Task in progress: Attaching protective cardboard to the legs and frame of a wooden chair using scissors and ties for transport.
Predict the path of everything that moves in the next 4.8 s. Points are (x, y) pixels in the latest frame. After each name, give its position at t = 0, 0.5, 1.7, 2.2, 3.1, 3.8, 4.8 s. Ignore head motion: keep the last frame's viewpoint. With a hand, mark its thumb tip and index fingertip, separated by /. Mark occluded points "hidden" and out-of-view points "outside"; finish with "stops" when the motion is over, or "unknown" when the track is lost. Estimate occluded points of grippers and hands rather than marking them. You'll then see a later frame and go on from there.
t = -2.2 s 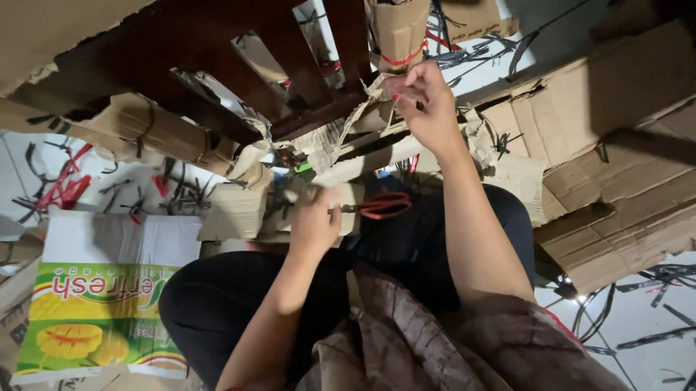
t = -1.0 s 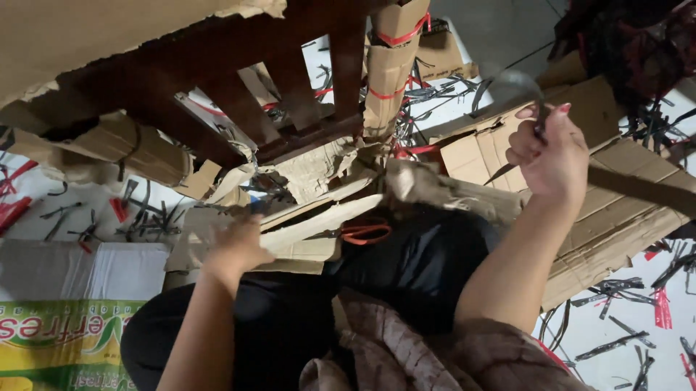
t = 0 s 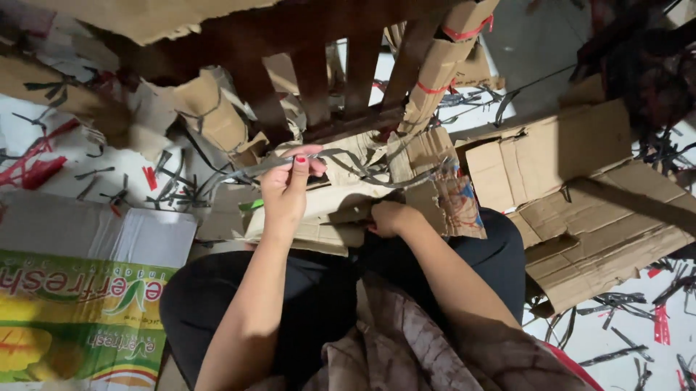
red-handled scissors: (363, 225) (372, 222) (373, 256) (398, 219) (366, 238) (367, 239) (343, 265)
black plastic tie strip: (299, 160) (253, 151) (293, 166) (298, 170) (316, 187) (321, 179) (334, 187)
left hand: (302, 153)/(319, 147) (216, 161)/(233, 148) (279, 165)/(305, 158) (312, 169)/(325, 173) (344, 183)/(339, 170) (334, 184)/(329, 172) (354, 191)/(345, 175)
right hand: (368, 231)/(383, 231) (388, 233)/(383, 223) (414, 243)/(343, 270) (401, 201)/(365, 218) (356, 236)/(357, 247) (358, 237)/(366, 274) (360, 206)/(363, 198)

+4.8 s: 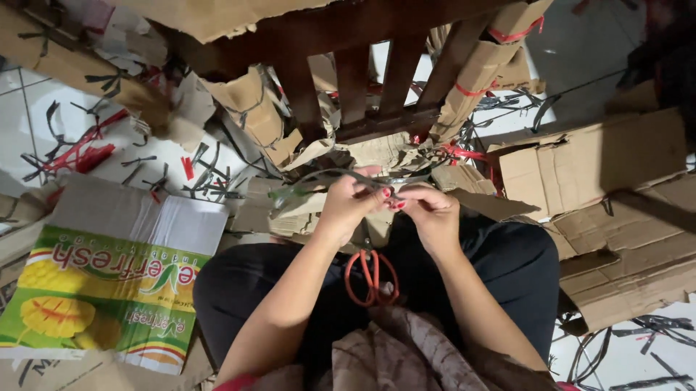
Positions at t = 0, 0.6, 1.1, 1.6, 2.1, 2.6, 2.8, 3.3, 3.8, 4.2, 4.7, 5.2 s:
black plastic tie strip: (368, 181) (388, 200) (404, 194) (410, 192) (397, 188) (399, 192) (398, 194) (404, 198) (401, 194) (384, 194) (396, 190) (400, 188)
left hand: (389, 187)/(379, 170) (384, 208)/(381, 205) (402, 198)/(403, 190) (407, 197)/(407, 192) (393, 199)/(393, 189) (393, 199)/(395, 191) (393, 198)/(392, 193) (401, 202)/(402, 192) (400, 201)/(395, 194) (380, 184)/(378, 185) (374, 171)/(371, 176) (395, 203)/(397, 172)
right hand: (394, 202)/(397, 195) (392, 203)/(392, 202) (413, 187)/(410, 194) (424, 183)/(420, 187) (399, 194)/(397, 190) (399, 199)/(400, 192) (400, 198)/(404, 193) (412, 198)/(406, 204) (402, 203)/(404, 197) (389, 205)/(392, 205) (420, 186)/(409, 197) (366, 246)/(364, 242)

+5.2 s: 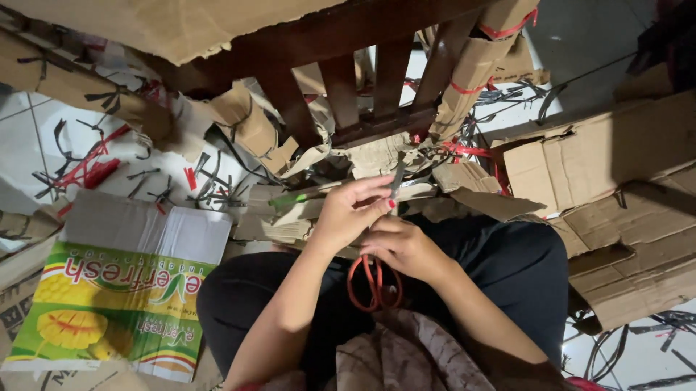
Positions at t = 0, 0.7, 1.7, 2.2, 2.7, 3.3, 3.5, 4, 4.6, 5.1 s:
black plastic tie strip: (395, 190) (376, 195) (406, 195) (406, 200) (409, 202) (410, 210) (409, 208) (406, 212) (409, 205) (406, 201)
left hand: (391, 205)/(392, 174) (374, 181)/(368, 172) (406, 204)/(403, 190) (398, 200)/(404, 197) (401, 203)/(407, 201) (406, 218)/(403, 206) (405, 214)/(403, 206) (403, 209)/(401, 204) (402, 206)/(403, 204) (405, 209)/(406, 212)
right hand: (361, 250)/(361, 246) (378, 222)/(376, 225) (404, 198)/(411, 195) (412, 203)/(416, 194) (413, 205)/(418, 206) (410, 208)/(414, 211) (409, 207)/(414, 209) (416, 208)/(416, 206) (419, 199)/(418, 200) (419, 201)/(417, 204)

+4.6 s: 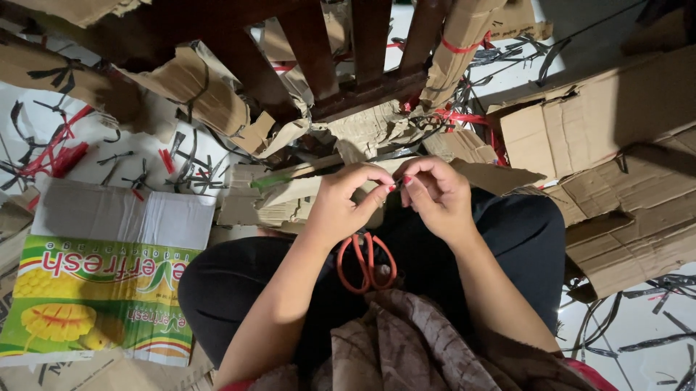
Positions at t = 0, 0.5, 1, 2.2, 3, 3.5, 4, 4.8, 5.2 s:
black plastic tie strip: (398, 184) (395, 179) (397, 178) (398, 179) (400, 183) (405, 189) (404, 190) stops
left hand: (390, 186)/(391, 184) (393, 189)/(394, 192) (395, 191)/(393, 190) (394, 196)/(396, 180) (391, 193)/(394, 185) (398, 208)/(396, 191) (394, 201)/(394, 181) (394, 207)/(395, 189) (396, 210)/(396, 189)
right hand: (409, 177)/(408, 178) (408, 179)/(406, 182) (404, 190)/(416, 179) (400, 183)/(405, 182) (402, 188)/(409, 189) (404, 194)/(406, 201) (409, 194)/(408, 200) (410, 201)/(415, 202) (413, 200)/(414, 201)

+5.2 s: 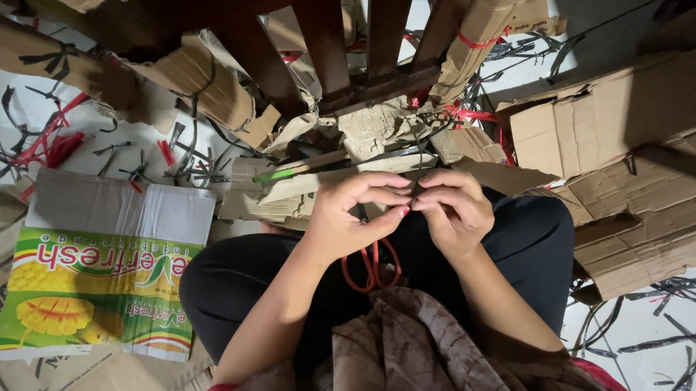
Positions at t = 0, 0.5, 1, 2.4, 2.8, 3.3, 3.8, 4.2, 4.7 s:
black plastic tie strip: (414, 191) (405, 185) (405, 186) (400, 198) (400, 200) (340, 184) (255, 172) (381, 159) (382, 157)
left hand: (402, 208)/(403, 187) (400, 205)/(401, 164) (398, 200)/(396, 154) (391, 198)/(377, 164) (402, 196)/(402, 195) (280, 127)/(285, 123) (237, 134)/(227, 127) (339, 150)/(337, 138) (351, 98)/(350, 95)
right hand: (419, 198)/(420, 199) (412, 194)/(414, 190) (409, 193)/(410, 188) (398, 201)/(403, 200) (395, 204)/(406, 205) (382, 208)/(380, 209) (397, 227)/(390, 218) (419, 144)/(405, 170) (393, 175)/(386, 191)

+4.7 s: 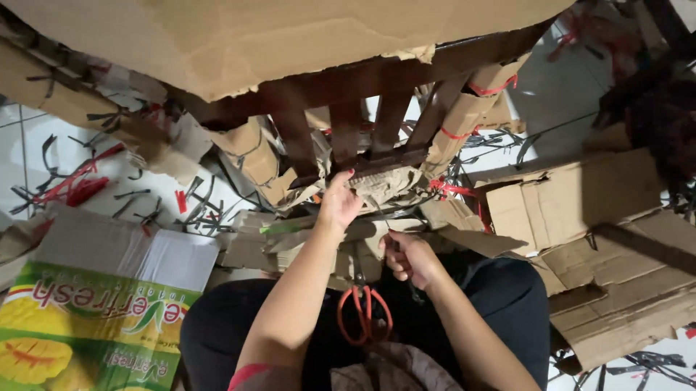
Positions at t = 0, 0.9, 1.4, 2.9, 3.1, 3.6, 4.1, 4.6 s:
black plastic tie strip: (381, 215) (368, 190) (371, 185) (374, 184) hidden hidden hidden (382, 174)
crumpled pale cardboard piece: (383, 186) (377, 180) (397, 180) (404, 178) (407, 178) (403, 180) (406, 176) (404, 173)
left hand: (357, 165)/(356, 163) (352, 164)/(353, 166) (369, 192)/(362, 151) (384, 169)/(374, 168) (384, 168)/(361, 154) (386, 175)/(363, 163) (383, 171)/(371, 169) (363, 185)/(354, 146)
right hand: (390, 231)/(383, 245) (374, 181)/(371, 185) (371, 165)/(380, 188) (359, 179)/(358, 184) (358, 180)/(357, 185) (362, 180)/(362, 186) (364, 178)/(363, 186) (390, 177)/(384, 180)

